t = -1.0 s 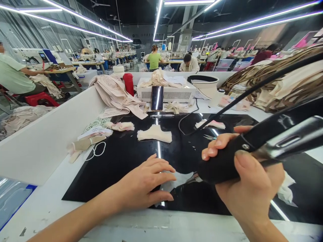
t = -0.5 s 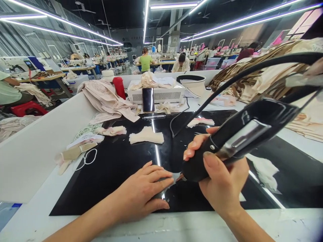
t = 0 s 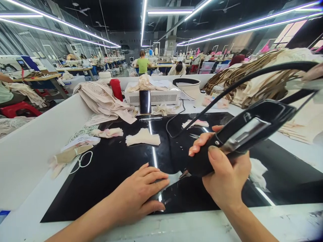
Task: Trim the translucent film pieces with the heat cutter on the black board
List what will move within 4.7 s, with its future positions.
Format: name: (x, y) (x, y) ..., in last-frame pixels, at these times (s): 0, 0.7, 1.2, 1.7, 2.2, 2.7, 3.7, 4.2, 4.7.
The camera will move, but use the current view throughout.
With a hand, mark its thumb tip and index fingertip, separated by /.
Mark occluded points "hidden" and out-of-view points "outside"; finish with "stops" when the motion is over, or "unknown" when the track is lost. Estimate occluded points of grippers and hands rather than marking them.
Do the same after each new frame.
black corded heat cutter: (241, 136) (240, 121) stops
translucent film piece: (167, 182) (161, 182) (158, 179) (152, 168) (144, 134) (146, 136) hidden hidden hidden
translucent film piece: hidden hidden hidden hidden hidden hidden hidden (214, 168) (228, 181)
left hand: (165, 208)/(172, 184) (152, 175)/(155, 167) (151, 172)/(151, 177) (148, 160)/(147, 162) (142, 129)/(142, 121) (142, 134)/(143, 128) (188, 185)/(196, 186) (206, 197)/(206, 175) (209, 185)/(212, 186)
right hand: (208, 144)/(216, 131) (212, 141)/(212, 126) (215, 157)/(235, 142) (158, 159)/(161, 166) (151, 132)/(150, 135) (152, 135)/(150, 134) (217, 177)/(214, 183) (224, 161)/(219, 168) (285, 186)/(257, 189)

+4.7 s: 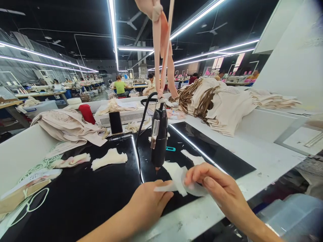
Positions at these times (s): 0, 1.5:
translucent film piece: (181, 183) (128, 215)
left hand: (172, 192)/(176, 192) (132, 195)/(128, 200)
right hand: (201, 175)/(193, 183) (146, 208)/(137, 199)

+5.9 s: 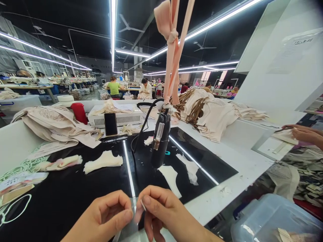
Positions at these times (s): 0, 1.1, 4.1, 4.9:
translucent film piece: (135, 214) (132, 200) (127, 210) (132, 211)
left hand: (136, 206)/(128, 222) (117, 196)/(109, 208) (124, 207)/(121, 211) (132, 201)/(126, 215)
right hand: (145, 192)/(138, 211) (150, 185)/(153, 203) (145, 223)/(141, 192) (145, 198)/(144, 198)

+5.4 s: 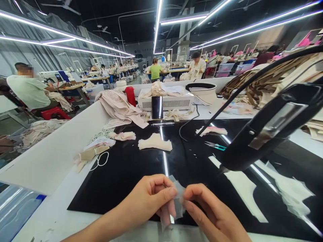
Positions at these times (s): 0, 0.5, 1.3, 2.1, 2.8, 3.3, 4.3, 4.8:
black corded heat cutter: (270, 128) (270, 128) (270, 128) (270, 128) (270, 128) (263, 130) (223, 136) (223, 135)
translucent film piece: (177, 196) (173, 188) (172, 190) (174, 188) (186, 198) stops
left hand: (181, 188)/(176, 199) (167, 188)/(166, 186) (164, 194)/(163, 200) (178, 201)/(178, 193) (191, 220)/(181, 200) (190, 224)/(179, 203) (193, 226)/(181, 201) (191, 224)/(179, 202)
right hand: (184, 196)/(183, 204) (185, 190)/(176, 185) (183, 188)/(176, 189) (182, 188)/(175, 187) unknown

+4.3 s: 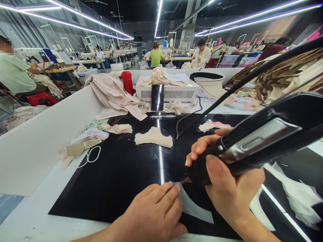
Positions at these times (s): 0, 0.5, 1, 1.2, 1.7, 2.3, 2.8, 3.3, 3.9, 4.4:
black corded heat cutter: (257, 140) (259, 139) (248, 139) (241, 138) outside hidden hidden hidden (244, 163) (205, 158)
translucent film piece: (186, 200) (186, 200) (186, 200) (186, 200) (183, 198) (183, 199) (183, 199) (182, 199) (171, 197) (164, 198)
left hand: (191, 228)/(179, 200) (189, 227)/(177, 201) (189, 227)/(177, 203) (190, 225)/(177, 202) (188, 227)/(184, 202) (184, 225)/(181, 203) (185, 225)/(182, 203) (176, 210)/(181, 190) (150, 203)/(153, 195) (149, 198)/(152, 198)
right hand: (205, 153)/(219, 134) (204, 150)/(216, 133) (200, 149)/(209, 133) (194, 147)/(205, 133) (261, 173)/(260, 146) (279, 194)/(281, 164) (292, 205)/(290, 172) (275, 190)/(279, 148) (176, 177)/(201, 160) (164, 173)/(180, 143)

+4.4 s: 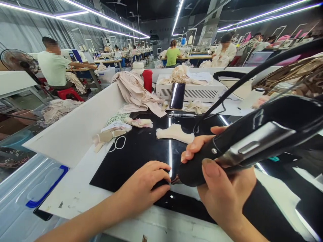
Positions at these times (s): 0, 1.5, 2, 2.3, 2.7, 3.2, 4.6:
black corded heat cutter: (252, 143) (274, 148) (322, 155) (322, 156) (302, 145) (288, 146) outside
translucent film piece: (183, 189) (187, 188) (203, 194) (203, 194) (203, 194) (203, 194) (194, 192)
left hand: (168, 187)/(172, 187) (163, 184)/(177, 186) (175, 194)/(187, 194) (183, 211)/(197, 188) (187, 212)/(199, 182) (189, 222)/(200, 182) (176, 184)/(177, 182)
right hand: (203, 156)/(216, 134) (223, 159)/(231, 137) (261, 161)/(271, 138) (254, 166)/(260, 140) (242, 154)/(251, 133) (231, 153)/(247, 136) (285, 155)/(294, 133)

